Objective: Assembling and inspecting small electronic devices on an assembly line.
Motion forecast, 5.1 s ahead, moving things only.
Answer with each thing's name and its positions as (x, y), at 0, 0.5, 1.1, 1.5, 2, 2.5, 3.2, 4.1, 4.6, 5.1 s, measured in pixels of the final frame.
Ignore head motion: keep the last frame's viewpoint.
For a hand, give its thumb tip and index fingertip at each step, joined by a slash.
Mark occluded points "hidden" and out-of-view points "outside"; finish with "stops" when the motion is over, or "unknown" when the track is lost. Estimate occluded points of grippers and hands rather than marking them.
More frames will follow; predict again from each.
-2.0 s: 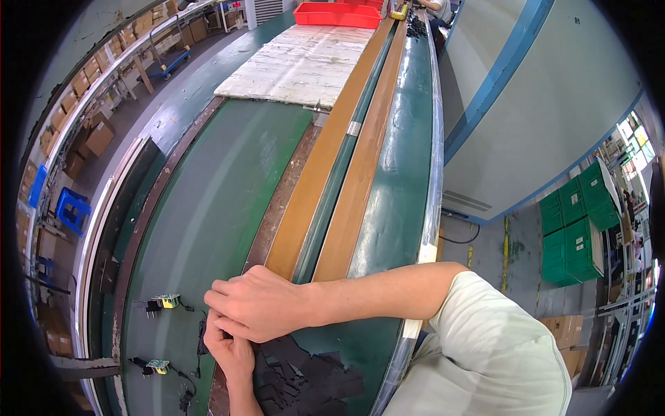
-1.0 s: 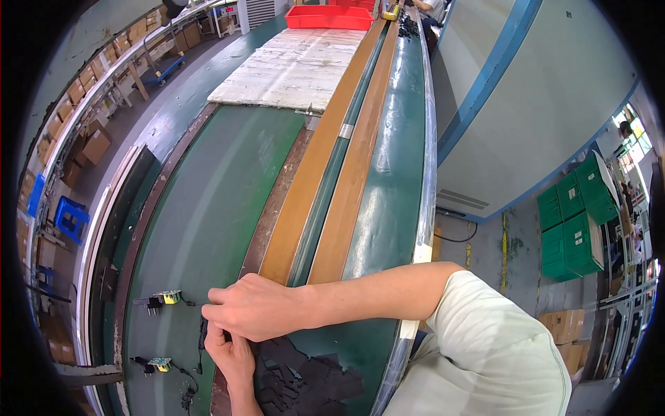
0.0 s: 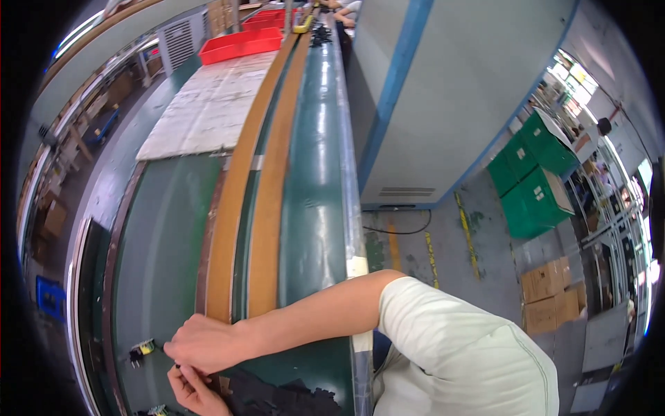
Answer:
black power adapter with circuit board and cable: (142, 350) (142, 350) (142, 350) (142, 350) (142, 350) (142, 350) (142, 350) (141, 310) (98, 299) (144, 331)
small black insulating sheet: hidden hidden hidden hidden hidden hidden hidden (177, 346) (175, 335) (164, 322)
left hand: (182, 366)/(188, 363) (172, 366)/(174, 362) (160, 383)/(175, 365) (173, 372)/(179, 367) (168, 366)/(182, 357) (170, 367)/(182, 359) (186, 367)/(198, 364) (118, 304)/(115, 308) (88, 299)/(89, 309) (159, 338)/(142, 318)
right hand: (191, 363)/(190, 351) (174, 368)/(172, 359) (170, 384)/(169, 378) (184, 383)/(180, 378) (178, 368)/(174, 363) (185, 367)/(183, 363) (201, 365)/(193, 359) (175, 339)/(174, 335) (175, 331)/(172, 326) (162, 317)/(164, 312)

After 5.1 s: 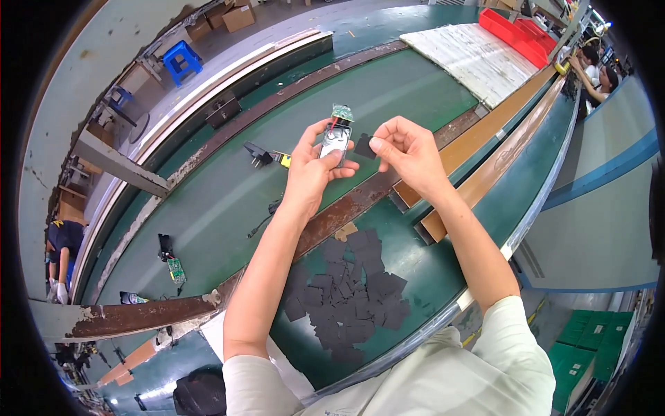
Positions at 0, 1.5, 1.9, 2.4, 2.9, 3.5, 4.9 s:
black power adapter with circuit board and cable: (337, 133) (359, 156) (364, 148) (370, 130) (470, 162) (481, 162) (481, 162)
black power adapter with circuit board and cable: (270, 157) (270, 157) (270, 157) (270, 157) (293, 141) (339, 124) (363, 143)
left hand: (339, 150)/(334, 125) (347, 151)/(343, 133) (368, 162)/(361, 140) (307, 135)/(309, 120) (272, 132)/(270, 124) (305, 120)/(303, 115) (357, 163)/(354, 130)
right hand: (370, 141)/(373, 140) (358, 157)/(367, 151) (359, 159)/(370, 136) (365, 134)/(361, 116) (461, 169)/(477, 146) (352, 192)/(353, 168) (371, 144)/(375, 148)

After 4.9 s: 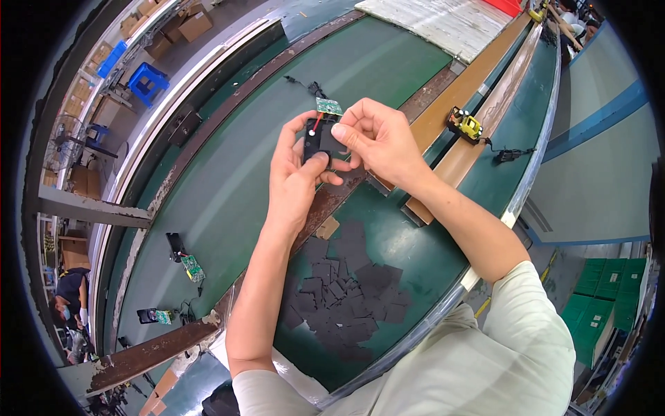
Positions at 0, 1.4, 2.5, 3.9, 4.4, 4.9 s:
black power adapter with circuit board and cable: (321, 131) (326, 139) (318, 147) (436, 153) (443, 159) (443, 159)
black power adapter with circuit board and cable: (186, 259) (186, 259) (186, 259) (204, 235) (203, 168) (269, 125)
black power adapter with circuit board and cable: (155, 316) (155, 316) (155, 316) (155, 316) (172, 246) (247, 110)
small black insulating sheet: (332, 139) (331, 154) hidden hidden hidden hidden
left hand: (323, 153)/(313, 117) (330, 143)/(325, 125) (305, 142)/(299, 128) (194, 201)/(182, 195) (238, 121)/(234, 123) (282, 140)/(275, 114)
right hand: (334, 129)/(340, 131) (332, 135)/(331, 137) (319, 154)/(328, 140) (444, 157)/(443, 123) (325, 246)/(313, 242) (312, 185)/(316, 178)

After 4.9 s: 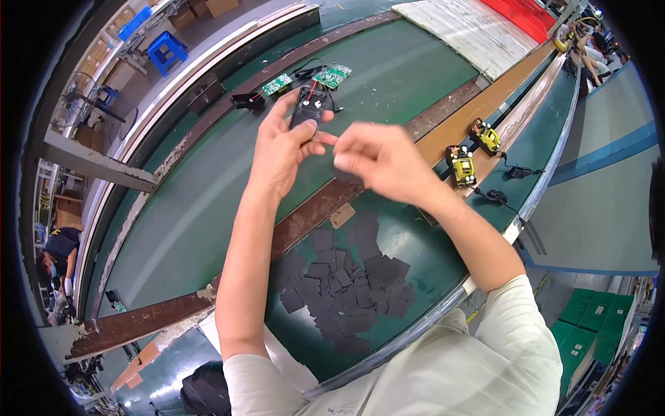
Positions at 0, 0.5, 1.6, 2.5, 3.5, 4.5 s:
black power adapter with circuit board and cable: (318, 97) (358, 125) (358, 125) (364, 121) (477, 153) (488, 153)
black power adapter with circuit board and cable: (262, 94) (262, 94) (262, 94) (262, 94) (262, 94) (283, 104)
small black insulating sheet: (348, 174) (344, 141) hidden hidden hidden hidden
left hand: (311, 119)/(306, 94) (351, 130)/(346, 111) (324, 116)/(320, 105) (329, 117)/(331, 102) (275, 100)/(259, 84) (276, 120)/(270, 104)
right hand: (336, 167)/(341, 161) (359, 115)/(358, 112) (335, 133)/(343, 124) (344, 130)/(337, 98) (462, 163)/(472, 146) (343, 167)/(343, 160)

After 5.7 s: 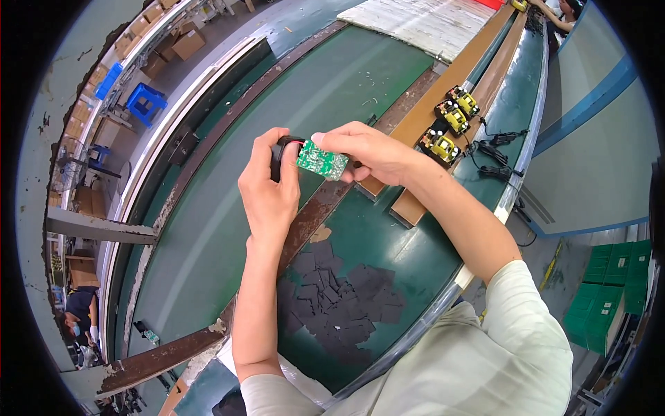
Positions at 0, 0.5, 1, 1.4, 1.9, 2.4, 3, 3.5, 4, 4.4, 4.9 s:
black power adapter with circuit board and cable: (309, 158) (307, 151) (296, 144) (349, 92) (409, 183) (426, 148) (502, 38) stops
left hand: (290, 143)/(283, 131) (292, 154)/(286, 139) (284, 142)/(271, 130) (339, 167)/(330, 152) (351, 193)/(345, 177) (351, 193)/(343, 178) (349, 195)/(344, 179) (355, 217)/(344, 181) (362, 226)/(353, 194) (355, 229)/(351, 222) (351, 226)/(345, 226)
right hand: (312, 143)/(311, 166) (304, 155)/(312, 143) (301, 159)/(294, 125) (345, 99)/(337, 83) (404, 199)/(409, 166) (412, 194)/(416, 165) (438, 72)/(442, 54) (306, 295)/(289, 265) (328, 299)/(286, 268) (329, 298)/(285, 265) (324, 289)/(289, 264)

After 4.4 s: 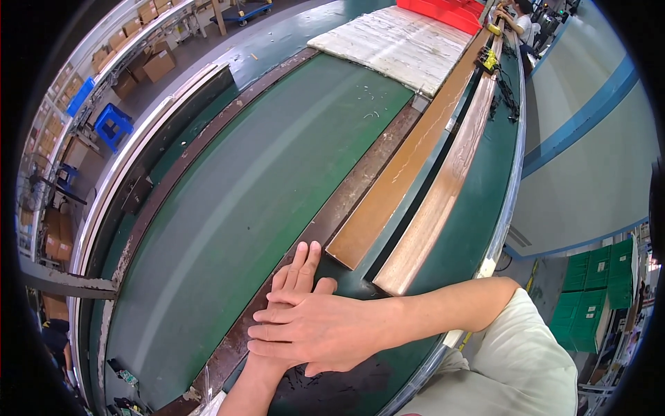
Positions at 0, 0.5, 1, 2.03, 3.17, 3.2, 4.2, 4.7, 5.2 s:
left hand: (329, 297)/(324, 288) (325, 293)/(318, 292) (340, 311)/(316, 315) (332, 307)/(312, 307) (331, 302)/(315, 262) (331, 304)/(316, 261) (228, 273)/(261, 261) (248, 277)/(274, 270) (248, 273)/(273, 266)
right hand: (307, 372)/(255, 345) (301, 362)/(259, 342) (308, 413)/(289, 404) (326, 384)/(319, 380) (286, 328)/(280, 326) (286, 327)/(279, 325) (277, 276)/(269, 268) (277, 278)/(271, 268) (272, 278)/(274, 271)

